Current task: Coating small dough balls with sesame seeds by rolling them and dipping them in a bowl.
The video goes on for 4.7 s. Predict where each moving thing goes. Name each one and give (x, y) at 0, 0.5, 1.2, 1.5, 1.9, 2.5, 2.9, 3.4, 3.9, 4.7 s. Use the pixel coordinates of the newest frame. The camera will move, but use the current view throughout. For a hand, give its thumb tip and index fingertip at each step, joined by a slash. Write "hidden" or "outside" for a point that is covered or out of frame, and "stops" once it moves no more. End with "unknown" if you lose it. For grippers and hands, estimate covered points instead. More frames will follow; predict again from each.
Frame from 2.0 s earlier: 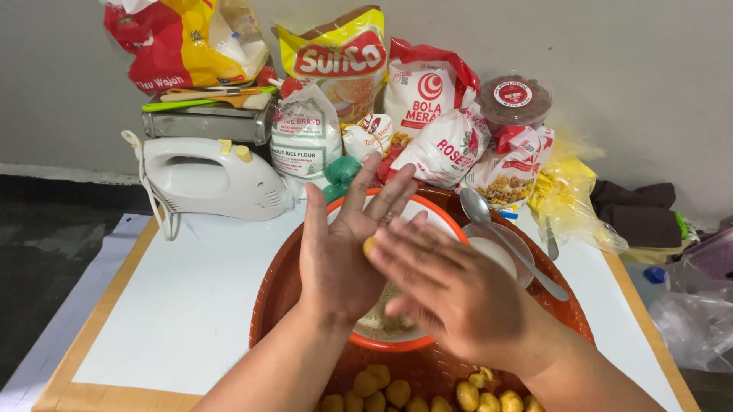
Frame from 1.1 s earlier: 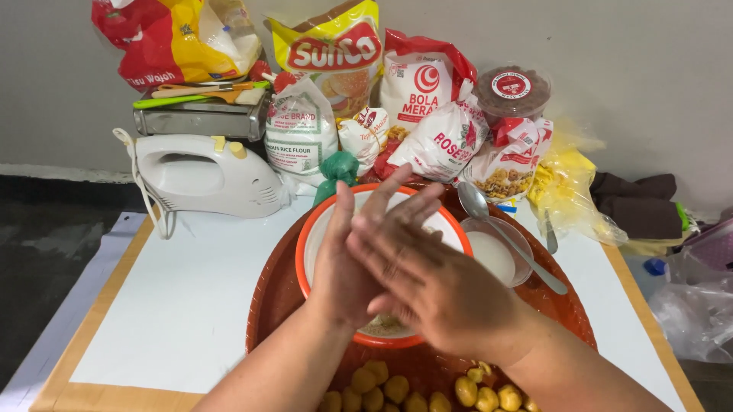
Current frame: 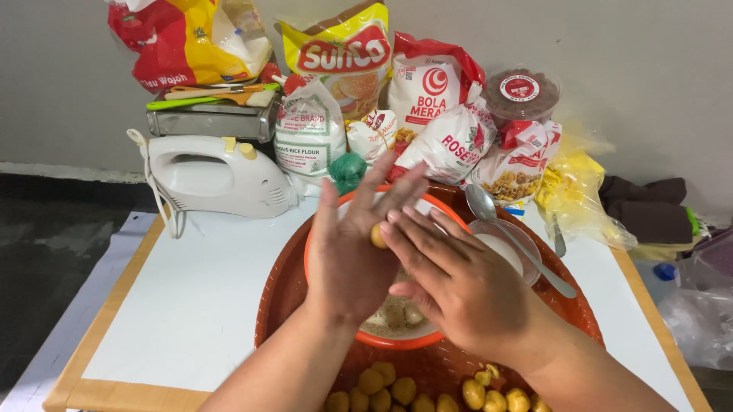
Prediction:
yellow dough ball: (379, 235) (359, 246) (361, 253) (426, 240) (495, 226) (483, 260) stops
metal spoon: (518, 244) (518, 244) (518, 244) (518, 244) (518, 244) (518, 244) (520, 230) (536, 252) (540, 270) (553, 249)
left hand: (331, 181)/(398, 155) (322, 180)/(390, 153) (322, 180)/(387, 151) (333, 183)/(404, 160) (318, 181)/(381, 153) stops
right hand: (387, 296)/(378, 237) (380, 320)/(356, 265) (391, 302)/(367, 253) (383, 285)/(362, 256) (494, 237)/(484, 216) (528, 257)/(536, 248) (546, 248)/(553, 250) (580, 267)/(580, 263) (587, 278)/(585, 283) (584, 267)/(590, 268)

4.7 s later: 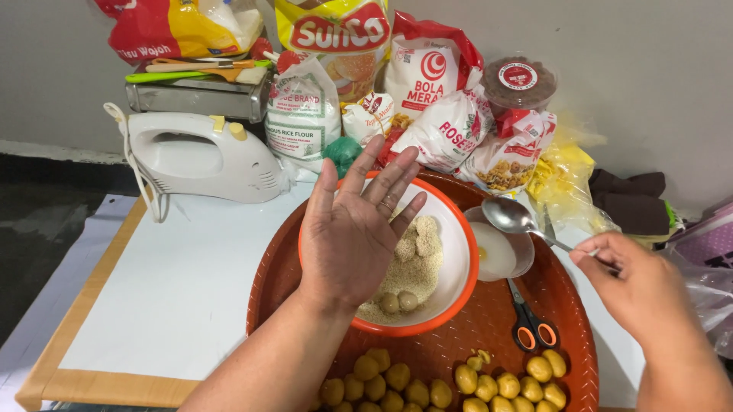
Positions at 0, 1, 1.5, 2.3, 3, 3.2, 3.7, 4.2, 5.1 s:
metal spoon: (547, 238) (507, 231) (486, 233) stops
left hand: (328, 161)/(384, 137) (325, 160)/(382, 136) (301, 154)/(356, 124) (281, 152)/(337, 117) (291, 152)/(345, 120) stops
right hand: (576, 257)/(581, 258) (526, 252)/(538, 248) (538, 227)/(545, 197) (372, 228)/(391, 240) (389, 243)/(401, 243) (390, 216)/(394, 220) (397, 233)/(399, 223) (390, 277)/(385, 279) (396, 256)/(390, 252)

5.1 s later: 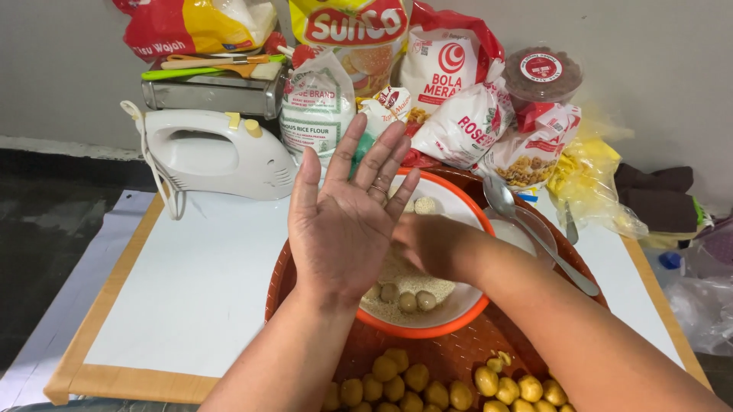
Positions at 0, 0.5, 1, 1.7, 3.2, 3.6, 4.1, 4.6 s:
right hand: (412, 254)/(406, 250) (407, 273)/(383, 262) (403, 259)/(399, 247) (410, 249)/(393, 247) (424, 257)/(427, 250) (439, 250)/(389, 238) (445, 273)/(442, 276) (396, 274)/(390, 270)

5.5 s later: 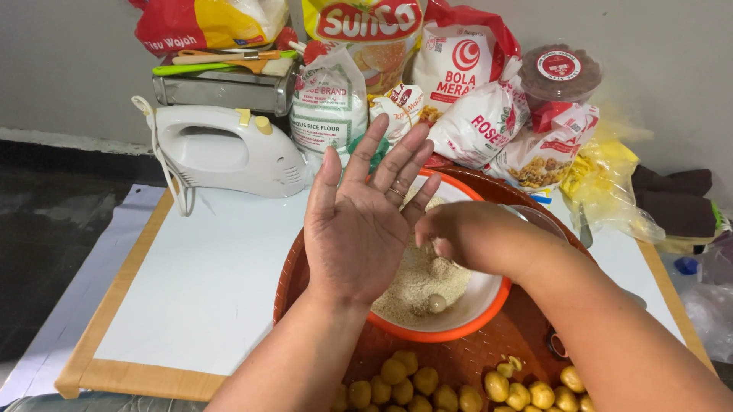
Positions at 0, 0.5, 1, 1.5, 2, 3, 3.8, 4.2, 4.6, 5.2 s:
sesame dough ball: (436, 303) (436, 303) (436, 303) (436, 303) (436, 303) (445, 242) (429, 263) hidden hidden hidden
sesame dough ball: (440, 267) (442, 273) (432, 272) (416, 248) (416, 247) (416, 244) (416, 244) hidden hidden hidden
right hand: (443, 251)/(434, 254) (460, 272)/(438, 273) (456, 278)/(433, 274) (447, 249)/(437, 241) (423, 274)/(415, 276) (437, 260)/(431, 252) (450, 240)/(458, 243) (406, 301)/(392, 293) (434, 279)/(396, 267) (456, 257)/(445, 238)

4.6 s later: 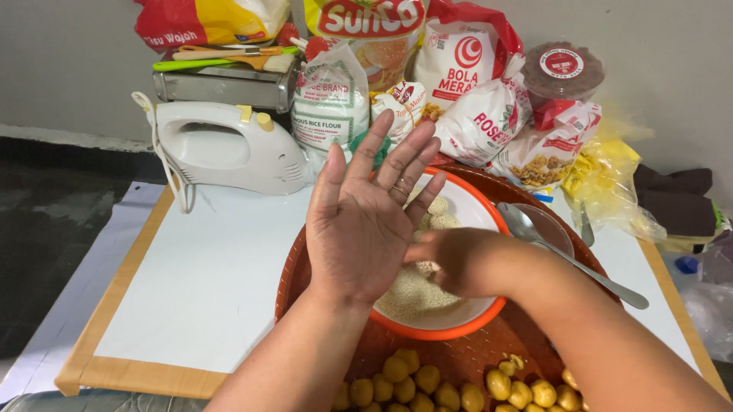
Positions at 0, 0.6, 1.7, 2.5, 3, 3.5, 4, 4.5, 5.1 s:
right hand: (436, 277)/(398, 265) (458, 255)/(448, 236) (448, 310)/(437, 262) (434, 291)/(396, 279) (429, 294)/(422, 300) (426, 300)/(418, 291) (447, 271)/(430, 280) (410, 288)/(378, 292) (430, 316)/(395, 261)

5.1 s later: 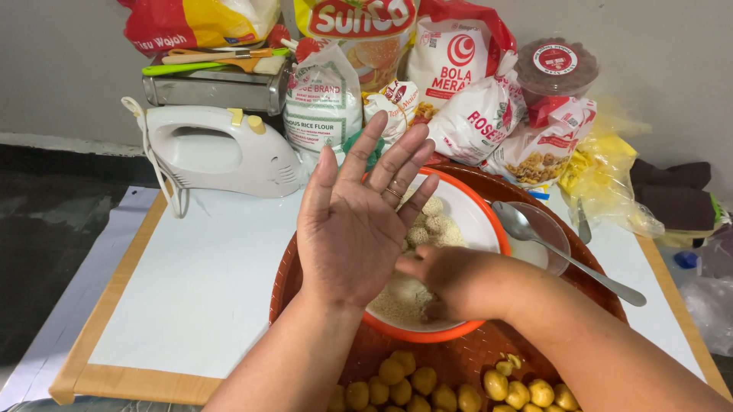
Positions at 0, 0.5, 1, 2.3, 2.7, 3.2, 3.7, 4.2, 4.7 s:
right hand: (426, 317)/(391, 262) (432, 313)/(419, 286) (420, 302)/(375, 295) (393, 282)/(417, 285) (433, 301)/(432, 286) (391, 284)/(409, 290) (441, 220)/(448, 248) (460, 254)/(444, 266) (437, 254)/(457, 255)

